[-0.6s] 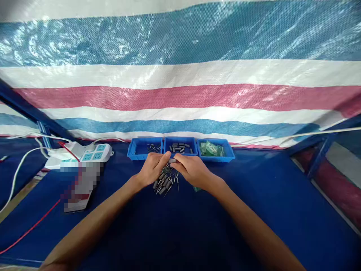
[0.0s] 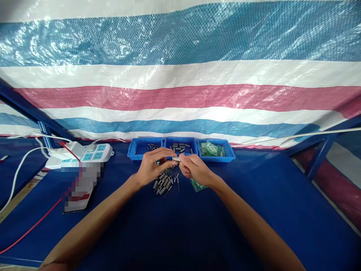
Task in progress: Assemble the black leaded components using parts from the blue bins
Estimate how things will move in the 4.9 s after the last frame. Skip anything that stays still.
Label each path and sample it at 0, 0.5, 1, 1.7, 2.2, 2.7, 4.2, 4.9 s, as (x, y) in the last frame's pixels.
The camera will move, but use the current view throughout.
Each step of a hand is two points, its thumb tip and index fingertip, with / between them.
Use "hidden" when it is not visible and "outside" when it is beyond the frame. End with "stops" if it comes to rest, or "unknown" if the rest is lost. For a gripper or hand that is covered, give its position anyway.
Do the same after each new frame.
left hand: (175, 164)/(177, 157) (173, 159)/(174, 153) (171, 158)/(175, 154) (172, 155)/(179, 150) (171, 154)/(173, 152) (176, 161)/(176, 156) (173, 161)/(173, 158) (174, 163)/(175, 158)
right hand: (179, 154)/(191, 171) (179, 155)/(184, 166) (181, 153)/(185, 164) (180, 154)/(183, 164) (175, 161)/(179, 164) (179, 155)/(186, 167) stops

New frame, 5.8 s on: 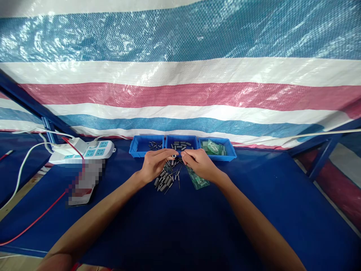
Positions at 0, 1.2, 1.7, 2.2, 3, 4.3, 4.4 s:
small cylindrical leaded capacitor: (174, 157) (178, 157) (177, 158) (177, 157) (179, 152) stops
left hand: (170, 157)/(178, 154) (177, 159)/(178, 157) (175, 153)/(165, 166) (179, 161)/(179, 159) (178, 158)/(176, 153) (176, 154)/(173, 147) (179, 159)/(176, 148)
right hand: (182, 153)/(188, 166) (181, 154)/(186, 166) (176, 159)/(180, 163) (180, 153)/(189, 169) (183, 149)/(184, 160) (186, 150)/(181, 145) (186, 150)/(182, 143)

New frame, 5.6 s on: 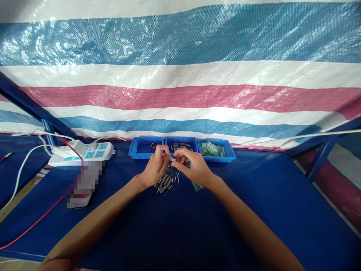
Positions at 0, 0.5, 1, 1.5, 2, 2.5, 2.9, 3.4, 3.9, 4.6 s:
small cylindrical leaded capacitor: (172, 159) (174, 157) (179, 157) (173, 151) hidden hidden hidden hidden hidden hidden
left hand: (168, 155)/(167, 154) (170, 155)/(167, 151) (180, 163)/(175, 155) (172, 156)/(174, 151) (168, 148)/(169, 148) (170, 153)/(170, 155) (170, 153)/(170, 154) (168, 148)/(168, 149) stops
right hand: (173, 163)/(173, 158) (178, 157)/(181, 156) (183, 151)/(182, 149) (181, 152)/(180, 150) (183, 151)/(181, 154) (175, 168)/(172, 164) (173, 170)/(171, 164) (185, 146)/(181, 144) (185, 150)/(183, 149) (183, 169)/(185, 169)

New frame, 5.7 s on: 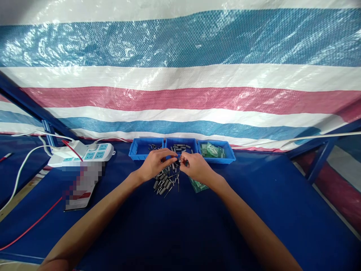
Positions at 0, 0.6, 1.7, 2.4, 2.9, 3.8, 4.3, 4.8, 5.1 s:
left hand: (176, 159)/(178, 157) (177, 158)/(176, 161) (175, 159)/(174, 164) (176, 161)/(174, 165) (176, 161)/(174, 165) (177, 163)/(175, 167) (177, 162)/(175, 166) (176, 161)/(176, 158) (174, 160)/(177, 159)
right hand: (183, 163)/(182, 165) (180, 156)/(181, 163) (180, 153)/(192, 173) (180, 153)/(191, 175) (179, 154)/(189, 176) (184, 149)/(193, 172) (181, 151)/(190, 171) stops

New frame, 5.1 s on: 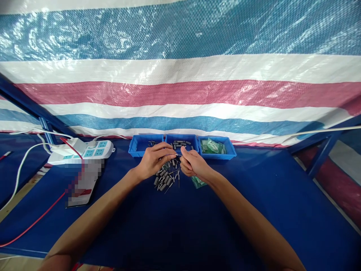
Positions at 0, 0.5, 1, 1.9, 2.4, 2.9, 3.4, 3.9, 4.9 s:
left hand: (174, 157)/(177, 155) (174, 156)/(175, 155) (169, 148)/(167, 156) (176, 155)/(173, 164) (177, 157)/(173, 166) (177, 159)/(174, 166) (175, 156)/(172, 163) (173, 152)/(169, 160) (172, 152)/(174, 150)
right hand: (181, 146)/(192, 168) (181, 145)/(190, 168) (196, 135)/(186, 146) (188, 144)/(198, 167) (189, 144)/(199, 168) (190, 142)/(200, 166) (193, 140)/(196, 167) (182, 149)/(185, 162) (179, 151)/(183, 161)

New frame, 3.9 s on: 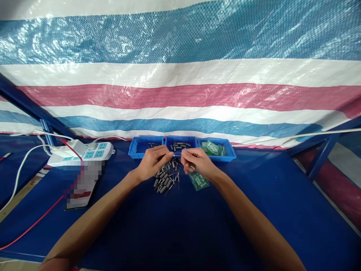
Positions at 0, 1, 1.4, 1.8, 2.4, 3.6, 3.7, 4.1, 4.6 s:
left hand: (172, 154)/(168, 162) (172, 154)/(173, 152) (173, 153)/(174, 153) (175, 159)/(176, 159) (175, 159)/(175, 157) (174, 157)/(175, 151) (175, 157)/(175, 152) (174, 155)/(174, 154) (172, 152)/(171, 160)
right hand: (182, 151)/(184, 164) (179, 153)/(182, 163) (178, 158)/(174, 166) (180, 157)/(181, 167) (179, 165)/(178, 159) (185, 149)/(180, 151) (185, 149)/(180, 152) (184, 150)/(178, 154) (179, 151)/(182, 160)

